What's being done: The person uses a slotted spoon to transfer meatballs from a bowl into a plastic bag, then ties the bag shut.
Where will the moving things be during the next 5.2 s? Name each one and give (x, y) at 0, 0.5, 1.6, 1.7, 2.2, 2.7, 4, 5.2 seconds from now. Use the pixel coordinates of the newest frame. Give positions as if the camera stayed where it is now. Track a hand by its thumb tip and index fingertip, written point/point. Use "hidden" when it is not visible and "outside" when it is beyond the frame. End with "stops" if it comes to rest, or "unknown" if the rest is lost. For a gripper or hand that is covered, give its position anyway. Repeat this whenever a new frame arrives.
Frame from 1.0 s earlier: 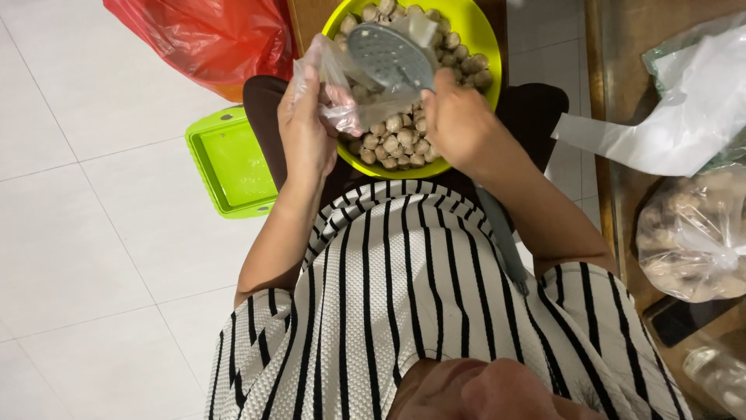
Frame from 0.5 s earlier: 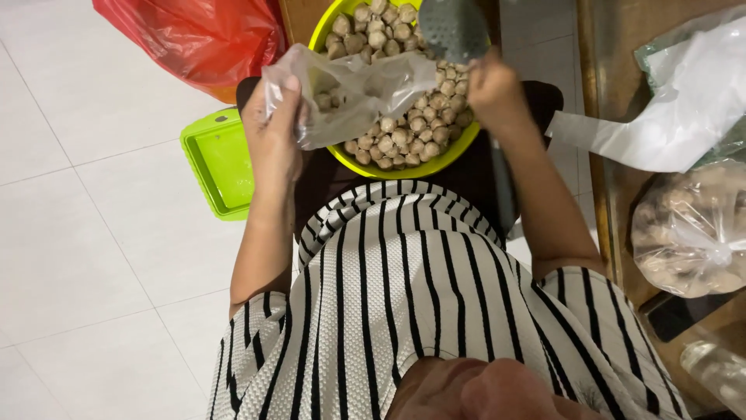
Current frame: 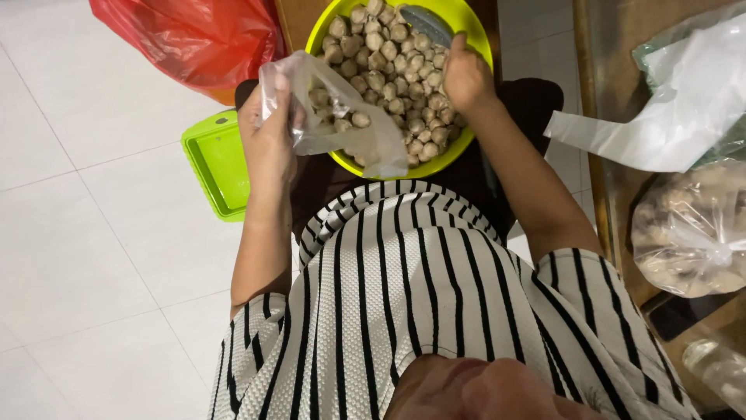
gray slotted spoon: (430, 26) (446, 68) (436, 77) (443, 70) (444, 74) (442, 83) (393, 74) (423, 7)
clear open plastic bag: (330, 113) (336, 110) (344, 106) (347, 105) (355, 106) (351, 110) (346, 127) (320, 122)
scoop of meatballs: hidden hidden (413, 83) (420, 74) (422, 79) (419, 77) (358, 68) hidden
left hand: (281, 79)/(297, 59) (282, 76)/(299, 56) (289, 71)/(306, 56) (292, 73)/(308, 57) (301, 80)/(318, 63) (299, 83)/(316, 65) (317, 76)/(323, 60) (242, 89)/(277, 99)
right hand: (448, 54)/(461, 34) (458, 98)/(467, 86) (442, 103)/(437, 115) (446, 100)/(444, 114) (457, 100)/(454, 110) (454, 108)/(450, 123) (423, 102)/(409, 123) (453, 36)/(458, 11)

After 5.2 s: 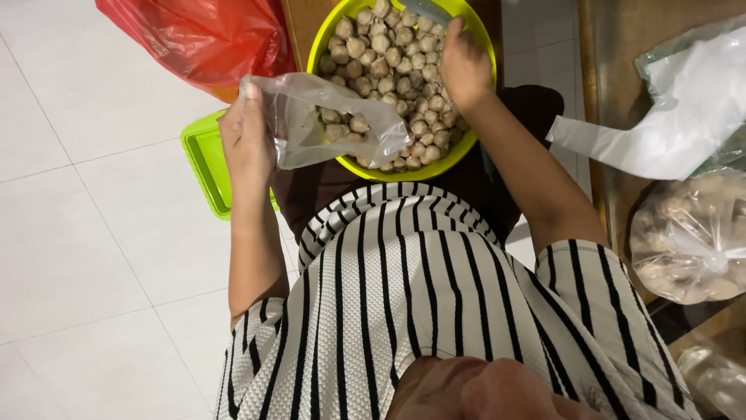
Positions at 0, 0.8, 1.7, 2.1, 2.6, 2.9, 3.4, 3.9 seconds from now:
gray slotted spoon: (431, 10) (440, 20) (431, 82) (429, 88) (439, 76) (452, 52) (387, 72) (420, 46)
clear open plastic bag: (328, 120) (332, 117) (334, 111) (337, 109) (346, 111) (367, 111) (348, 116) (347, 105)
scoop of meatballs: hidden hidden (410, 91) (412, 88) (418, 77) (424, 45) (360, 82) hidden
left hand: (251, 85)/(285, 96) (259, 81)/(273, 121) (265, 73)/(284, 116) (269, 71)/(286, 114) (282, 70)/(292, 112) (306, 70)/(337, 79) (307, 47)/(329, 71) (305, 64)/(327, 65)
right hand: (459, 41)/(465, 17) (462, 55)/(469, 27) (443, 110)/(440, 118) (435, 114)/(437, 124) (446, 105)/(441, 114) (459, 92)/(450, 104) (414, 109)/(412, 109) (458, 85)/(459, 110)

